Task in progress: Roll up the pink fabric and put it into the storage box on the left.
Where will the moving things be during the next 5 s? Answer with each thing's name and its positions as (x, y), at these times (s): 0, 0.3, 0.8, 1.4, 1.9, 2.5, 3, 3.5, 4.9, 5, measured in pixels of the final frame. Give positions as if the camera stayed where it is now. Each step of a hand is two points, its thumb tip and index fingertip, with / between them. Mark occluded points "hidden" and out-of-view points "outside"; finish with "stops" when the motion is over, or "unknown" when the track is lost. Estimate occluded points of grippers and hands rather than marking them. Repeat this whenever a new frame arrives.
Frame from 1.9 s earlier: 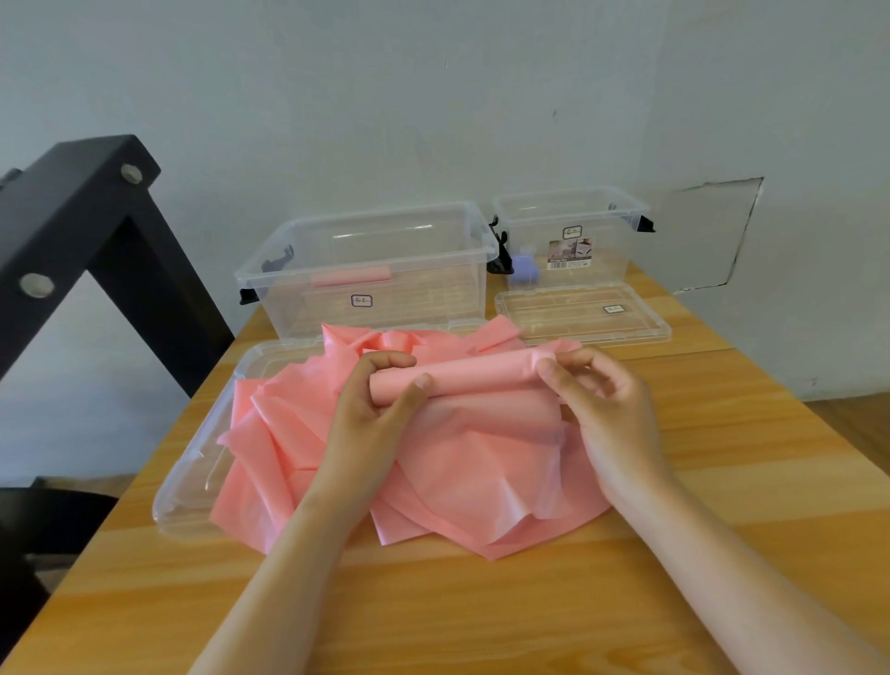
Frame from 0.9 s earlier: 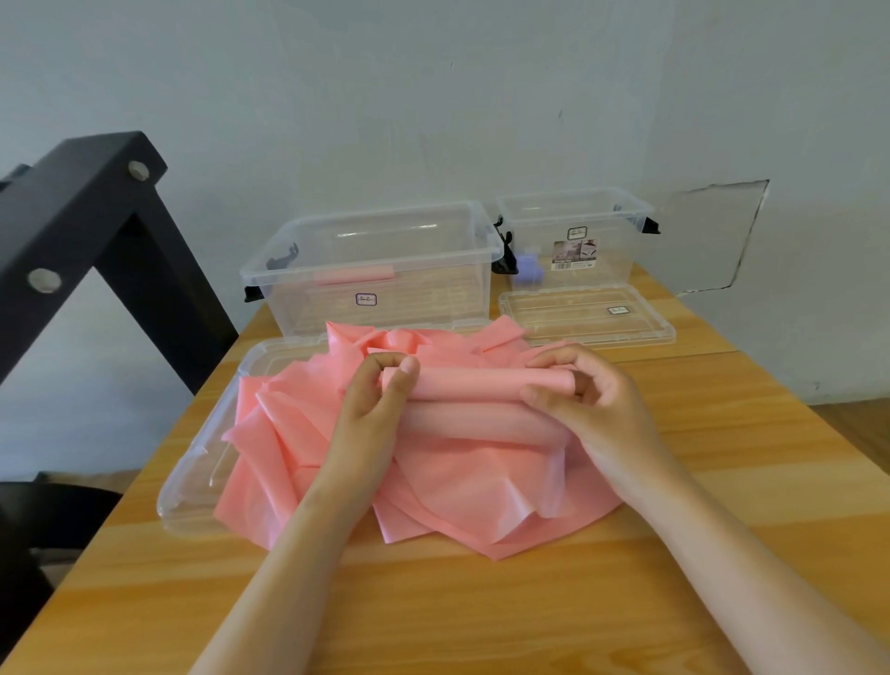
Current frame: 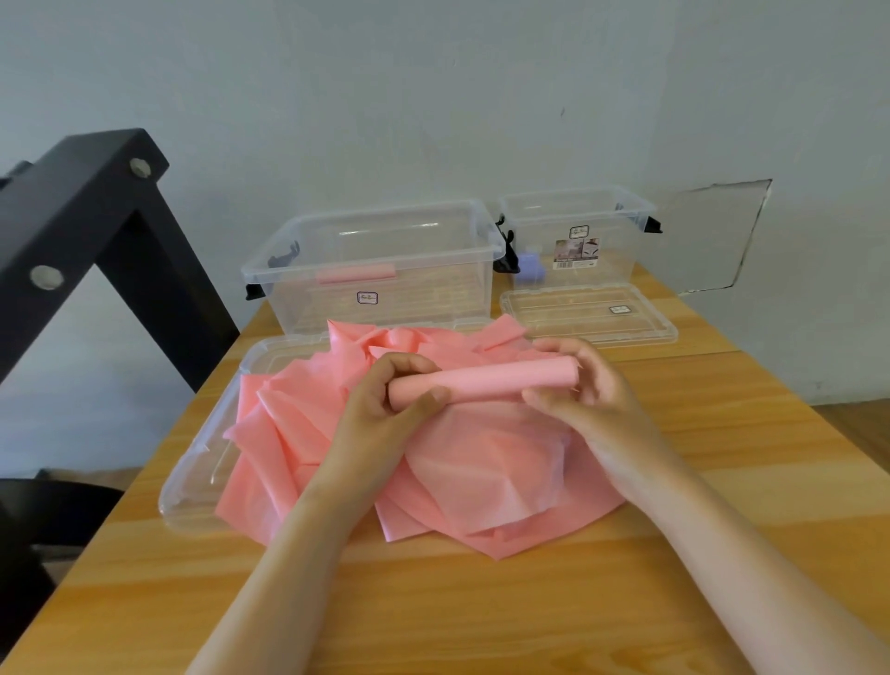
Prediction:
pink fabric strip: (483, 383) (476, 373) (476, 382) (481, 380) (481, 391) (485, 397) (481, 384) (491, 375) (356, 227) (353, 247)
left hand: (445, 391)/(435, 371) (440, 376)/(425, 365) (443, 386)/(430, 373) (442, 391)/(433, 370) (443, 389)/(438, 387) (449, 401)/(443, 386) (445, 394)/(428, 364) (442, 386)/(430, 362) (329, 229)/(329, 236) (328, 247)/(329, 257)
right hand: (515, 398)/(528, 352) (543, 370)/(559, 353) (535, 363)/(550, 353) (526, 385)/(525, 358) (530, 407)/(542, 377) (521, 405)/(525, 376) (530, 388)/(529, 366) (543, 380)/(552, 348) (383, 222)/(392, 224) (381, 243)/(389, 244)

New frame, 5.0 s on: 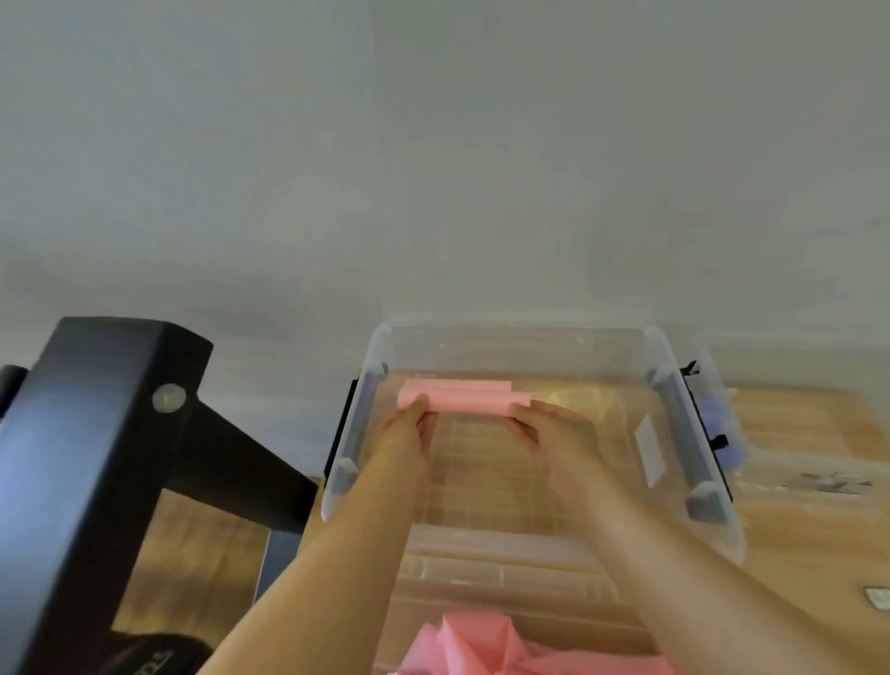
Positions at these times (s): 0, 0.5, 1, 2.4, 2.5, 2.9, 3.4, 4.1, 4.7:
pink fabric strip: (464, 401) (459, 413) (456, 406) (456, 499) stops
pink fabric strip: (480, 647) (480, 647) (480, 647) (480, 647) (480, 647) (480, 647) (480, 647) outside outside
left hand: (431, 399)/(428, 397) (429, 414)/(427, 417) (430, 416)/(432, 408) (584, 502)/(553, 442) (601, 534)/(568, 468) outside outside outside unknown
right hand: (507, 410)/(515, 400) (492, 413)/(502, 410) (489, 405)/(499, 406) (619, 513)/(623, 460) (634, 547)/(635, 487) outside outside outside unknown

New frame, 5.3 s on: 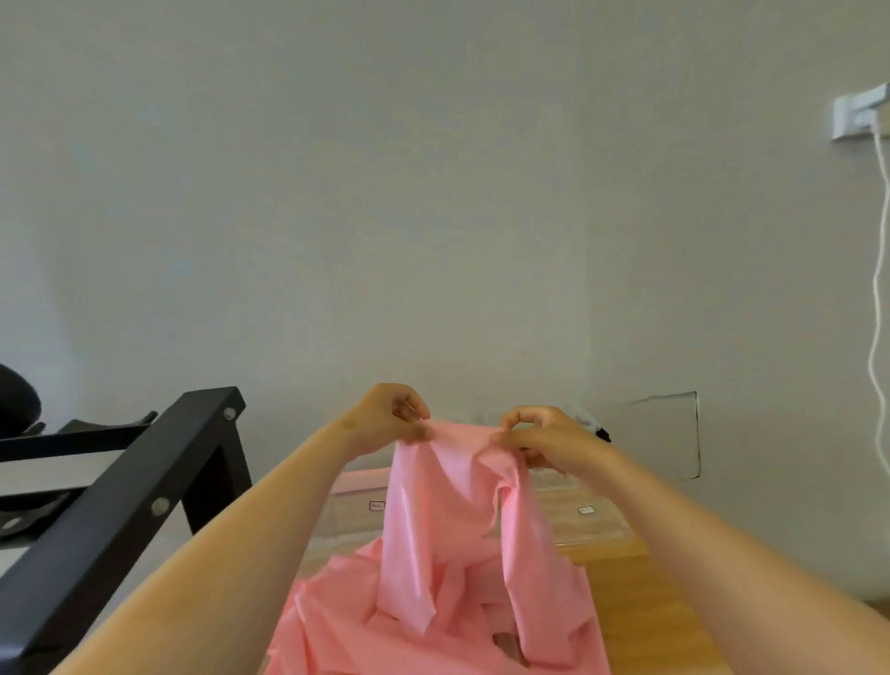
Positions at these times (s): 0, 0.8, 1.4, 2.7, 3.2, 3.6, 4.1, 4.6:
pink fabric strip: (459, 466) (435, 608) (425, 565) (482, 601) (476, 580) (464, 468) (445, 459) (439, 412)
left hand: (425, 438)/(423, 423) (405, 578)/(380, 569) (377, 522)/(375, 525) (468, 594)/(442, 589) (410, 552)/(419, 546) (373, 375)/(384, 384) (377, 383)/(379, 372) (366, 312)/(375, 326)
right hand: (493, 445)/(502, 440) (434, 555)/(430, 537) (418, 503)/(421, 504) (515, 588)/(501, 562) (498, 538)/(514, 545) (462, 383)/(483, 386) (481, 368)/(464, 354) (468, 310)/(462, 314)

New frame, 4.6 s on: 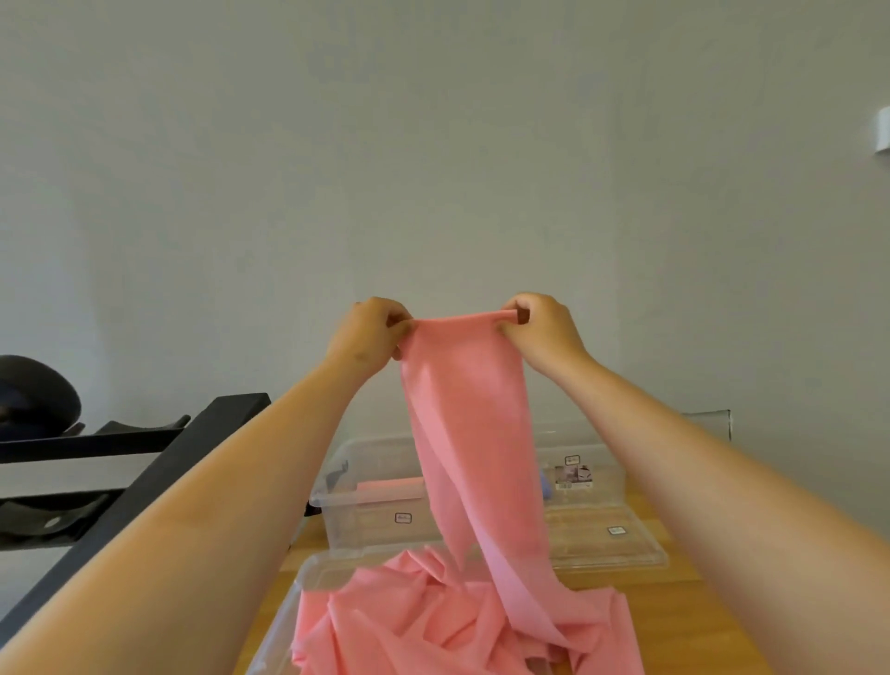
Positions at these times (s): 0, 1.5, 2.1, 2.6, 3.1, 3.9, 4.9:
pink fabric strip: (473, 425) (443, 446) (471, 651) (477, 648) (472, 611) (463, 652) (468, 503)
left hand: (402, 323)/(411, 337) (388, 344)/(388, 344) (403, 571)/(414, 575) (465, 576)/(464, 558) (449, 519)/(448, 510) (436, 573)/(440, 562) (441, 384)/(422, 381)
right hand: (505, 322)/(499, 327) (484, 347)/(479, 336) (512, 577)/(498, 573) (528, 578)/(527, 580) (527, 513)/(519, 513) (494, 574)/(486, 567) (498, 354)/(490, 366)

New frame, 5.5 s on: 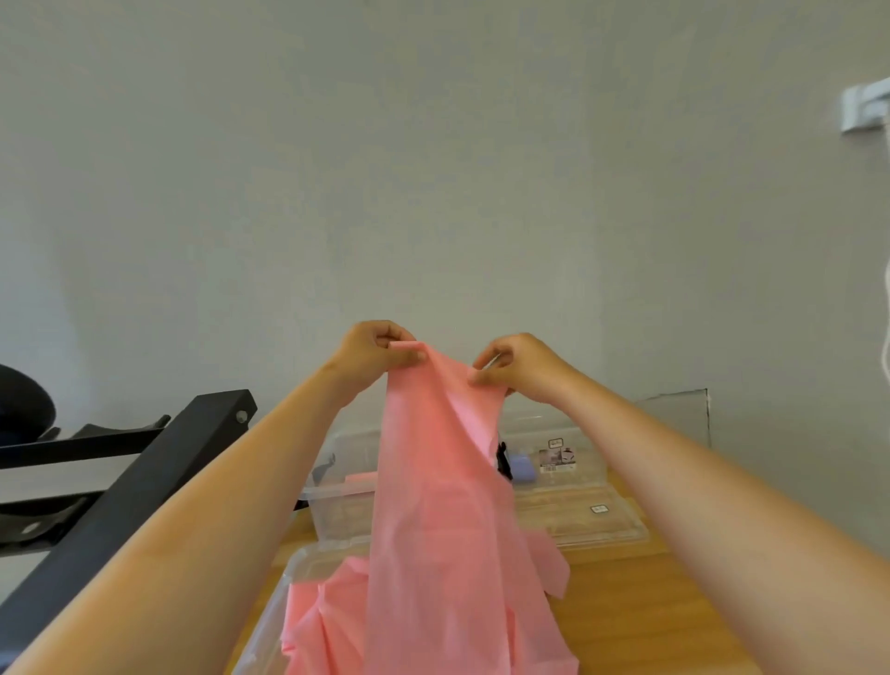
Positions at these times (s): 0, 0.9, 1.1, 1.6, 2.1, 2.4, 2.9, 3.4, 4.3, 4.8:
pink fabric strip: (439, 487) (432, 479) (454, 488) (468, 633) (486, 649) (498, 609) (444, 463) (463, 651) (488, 624) (466, 540)
left hand: (422, 359)/(414, 350) (397, 391)/(401, 379) (409, 399)/(404, 399) (414, 500)/(415, 512) (460, 584)/(460, 573) (452, 527)/(451, 524) (417, 354)/(407, 350) (418, 524)/(419, 528) (474, 505)/(466, 503) (417, 463)/(408, 466)
right hand: (467, 378)/(474, 374) (463, 380)/(467, 383) (460, 370)/(460, 383) (477, 488)/(482, 499) (523, 582)/(521, 581) (514, 501)/(519, 514) (484, 342)/(489, 355) (495, 512)/(500, 522) (510, 505)/(515, 506) (487, 421)/(490, 418)

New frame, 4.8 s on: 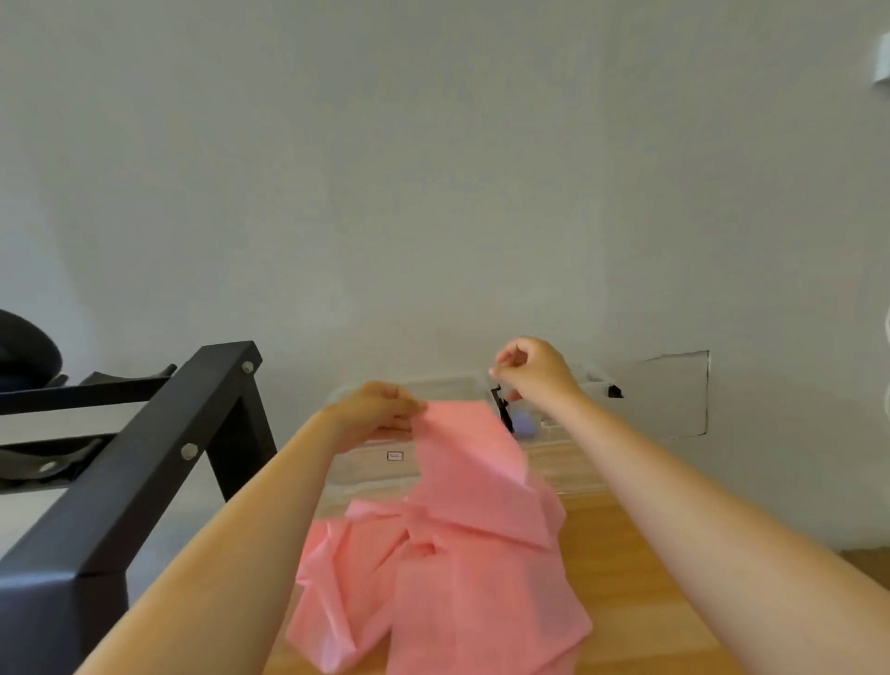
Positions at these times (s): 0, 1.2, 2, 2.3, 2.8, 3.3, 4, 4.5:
pink fabric strip: (473, 480) (469, 554) (467, 431) (466, 406) (474, 578) (481, 597) (484, 589) (492, 589)
left hand: (425, 410)/(416, 412) (452, 476)/(447, 475) (423, 330)/(406, 315) (413, 315)/(419, 287) (413, 467)/(421, 469) (463, 516)/(454, 507) (463, 509)/(468, 486) (489, 497)/(502, 483)
right hand: (493, 371)/(497, 367) (455, 476)/(457, 464) (501, 307)/(495, 296) (502, 290)/(492, 278) (520, 445)/(515, 454) (510, 528)/(521, 511) (522, 520)/(538, 499) (527, 497)/(537, 479)

